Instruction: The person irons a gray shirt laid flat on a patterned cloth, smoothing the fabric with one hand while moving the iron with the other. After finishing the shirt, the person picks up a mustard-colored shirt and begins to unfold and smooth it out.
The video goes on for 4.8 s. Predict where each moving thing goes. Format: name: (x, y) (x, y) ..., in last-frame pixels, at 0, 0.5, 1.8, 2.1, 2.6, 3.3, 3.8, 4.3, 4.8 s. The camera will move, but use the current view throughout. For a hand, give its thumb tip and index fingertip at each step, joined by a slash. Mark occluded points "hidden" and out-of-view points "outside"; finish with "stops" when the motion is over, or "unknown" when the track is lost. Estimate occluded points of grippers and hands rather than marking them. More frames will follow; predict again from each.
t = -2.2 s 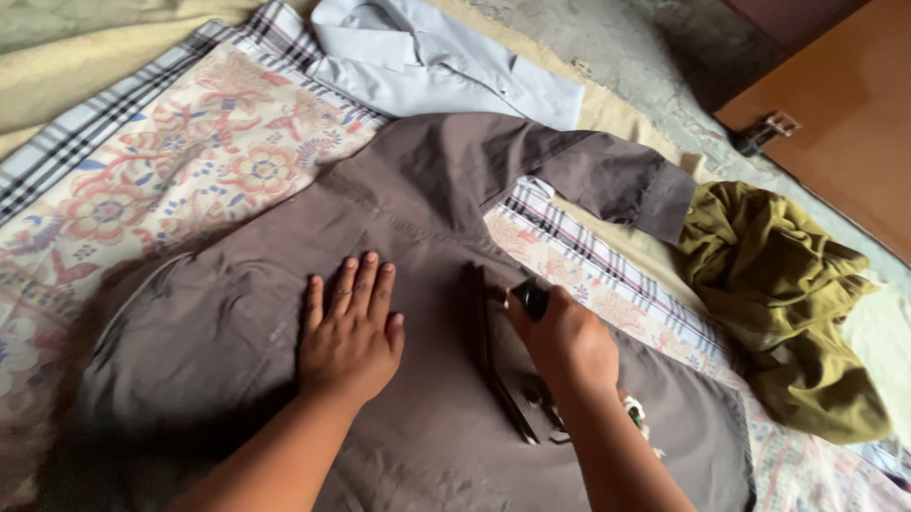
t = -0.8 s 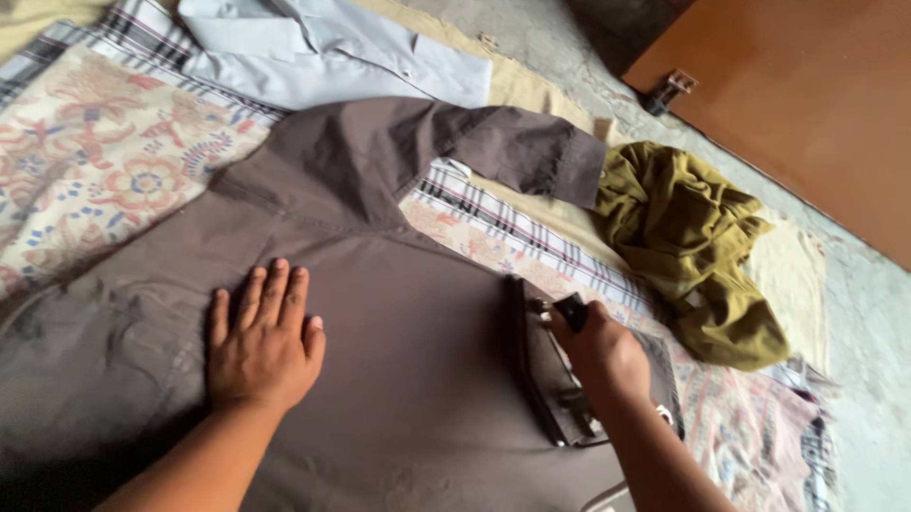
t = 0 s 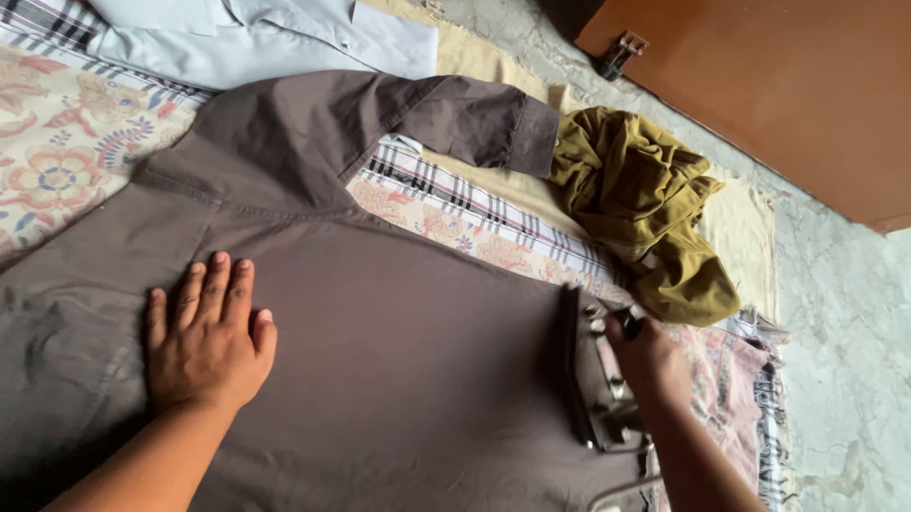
metal clothes iron with black handle: (606, 373) (613, 391) (439, 322) (418, 416) (506, 482) outside outside outside outside
left hand: (262, 314)/(240, 262) (264, 315)/(242, 263) (266, 318)/(243, 266) (264, 314)/(245, 267) (262, 306)/(246, 255) (383, 414)/(383, 354) (390, 419)/(391, 354) (396, 422)/(395, 353) (390, 426)/(394, 360)
right hand: (605, 320)/(632, 333) (630, 335)/(653, 365) (463, 251)/(460, 272) (428, 345)/(425, 368) (541, 439)/(530, 458) (670, 463)/(651, 492) (675, 477)/(661, 508) outside outside

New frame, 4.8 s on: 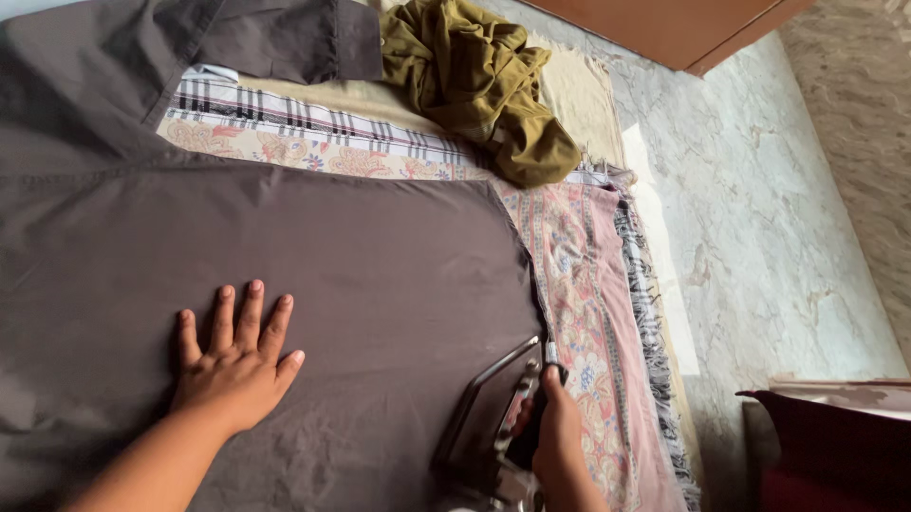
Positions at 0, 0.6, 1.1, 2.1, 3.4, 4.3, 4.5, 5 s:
metal clothes iron with black handle: (498, 427) (511, 413) (478, 430) (507, 312) (534, 380) (514, 302) (519, 325) (535, 378)
right hand: (553, 371)/(539, 395) (572, 352)/(552, 371) (532, 371)/(515, 398) (557, 251)/(537, 270) (590, 325)/(567, 346) (545, 245)/(534, 271) (555, 262)/(543, 286) (588, 321)/(568, 340)

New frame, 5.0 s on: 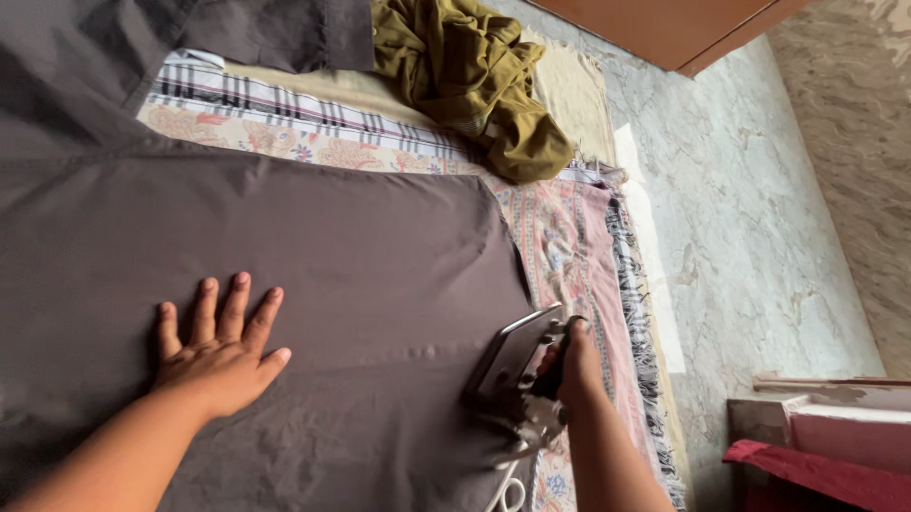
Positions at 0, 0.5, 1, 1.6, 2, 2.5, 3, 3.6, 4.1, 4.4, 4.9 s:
metal clothes iron with black handle: (527, 375) (519, 348) (517, 308) (523, 319) (487, 368) (448, 396) (258, 471) (110, 500) (122, 508) (108, 440) (55, 437)
left hand: (283, 353)/(273, 291) (285, 354)/(277, 291) (287, 354)/(278, 294) (285, 358)/(275, 295) (286, 352)/(277, 292) (202, 432)/(233, 367) outside outside outside outside outside
right hand: (581, 319)/(561, 338) (553, 293)/(535, 314) (556, 249)/(542, 272) (558, 262)/(547, 285) (510, 314)/(510, 340) (466, 329)/(457, 353) (254, 379)/(262, 402) (91, 399)/(114, 423) (108, 398)/(136, 424) (91, 333)/(115, 363) (18, 333)/(60, 367)

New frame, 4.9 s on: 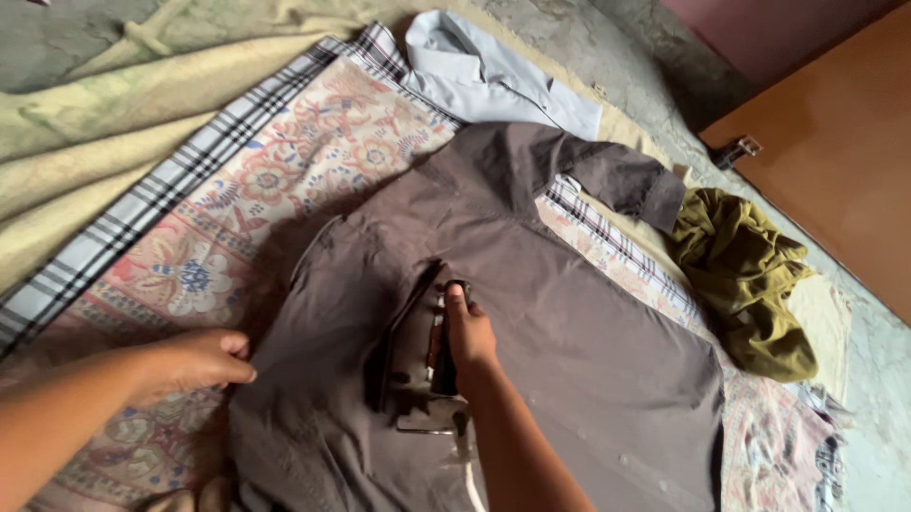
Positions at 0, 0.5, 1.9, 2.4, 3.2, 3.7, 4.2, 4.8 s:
metal clothes iron with black handle: (427, 351) (406, 409) (361, 314) (399, 370) (389, 413) (356, 388) (317, 372) (288, 381)
left hand: (254, 377)/(240, 378) (270, 352)/(256, 353) (270, 354)/(257, 354) (265, 360)/(250, 359) (263, 398)/(247, 389) (259, 391)/(248, 389) (202, 360)/(190, 366) (190, 298)/(189, 300)
right hand: (452, 289)/(444, 315) (427, 353)/(424, 381) (372, 247)/(373, 279) (417, 298)/(412, 327) (370, 426)/(387, 402) (325, 391)/(361, 366) (281, 374)/(314, 354) (263, 384)/(286, 359)

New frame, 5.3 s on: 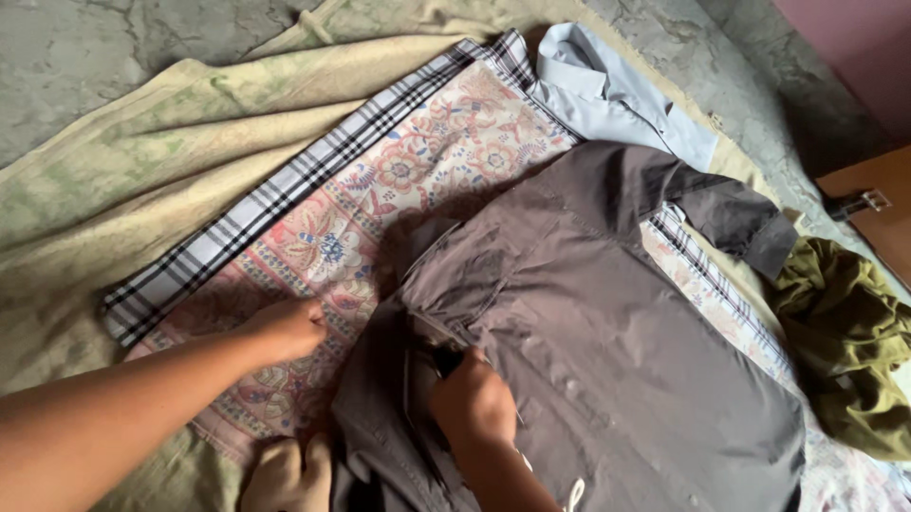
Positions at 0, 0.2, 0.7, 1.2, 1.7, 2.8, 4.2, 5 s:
metal clothes iron with black handle: (458, 384) (423, 356) (481, 424) (484, 498) outside outside outside outside
left hand: (324, 328)/(317, 331) (320, 325)/(316, 326) (345, 379)/(325, 369) (339, 378)/(324, 372) (332, 376)/(321, 366) (334, 377)/(321, 370) (392, 402)/(442, 378) outside
right hand: (440, 365)/(466, 363) (400, 343)/(428, 338) (464, 429)/(480, 408) (476, 509)/(469, 479) outside/(473, 492) outside/(486, 492) outside/(557, 505) outside

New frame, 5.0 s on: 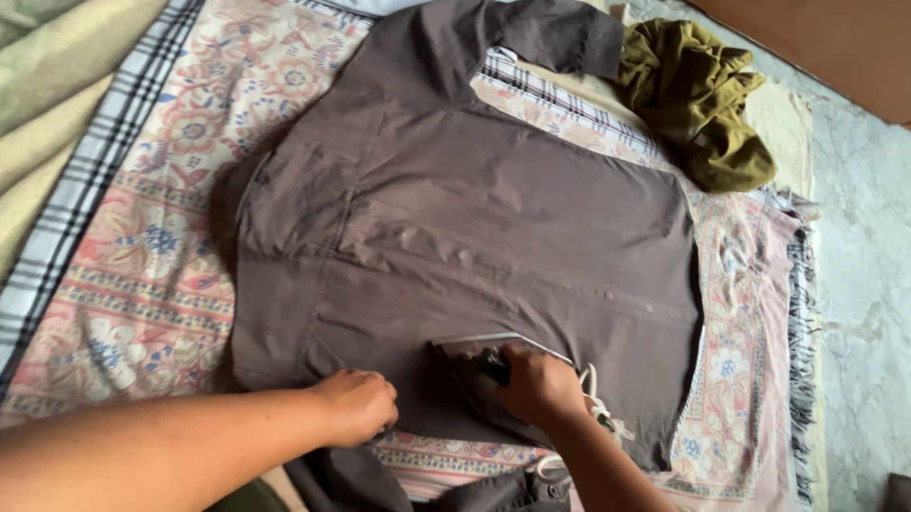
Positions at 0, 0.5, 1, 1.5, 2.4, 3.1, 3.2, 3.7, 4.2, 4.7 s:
metal clothes iron with black handle: (507, 378) (525, 381) (492, 391) (471, 389) (545, 381) (474, 302) (487, 312) (628, 358) (533, 318) (645, 369)
left hand: (376, 427)/(382, 429) (389, 419)/(392, 422) (371, 440)/(381, 435) (350, 427)/(358, 422) (341, 383)/(374, 306) (352, 348)/(371, 307) (358, 345)/(370, 309) (411, 345)/(450, 310) (411, 326)/(452, 299) (382, 354)/(450, 272)
right hand: (480, 384)/(505, 362) (508, 388)/(524, 366) (498, 410)/(477, 391) (478, 408)/(450, 390) (539, 371)/(552, 357) (465, 285)/(478, 281) (486, 294)/(494, 294) (629, 347)/(636, 330) (525, 312)/(538, 301) (647, 366)/(649, 348)

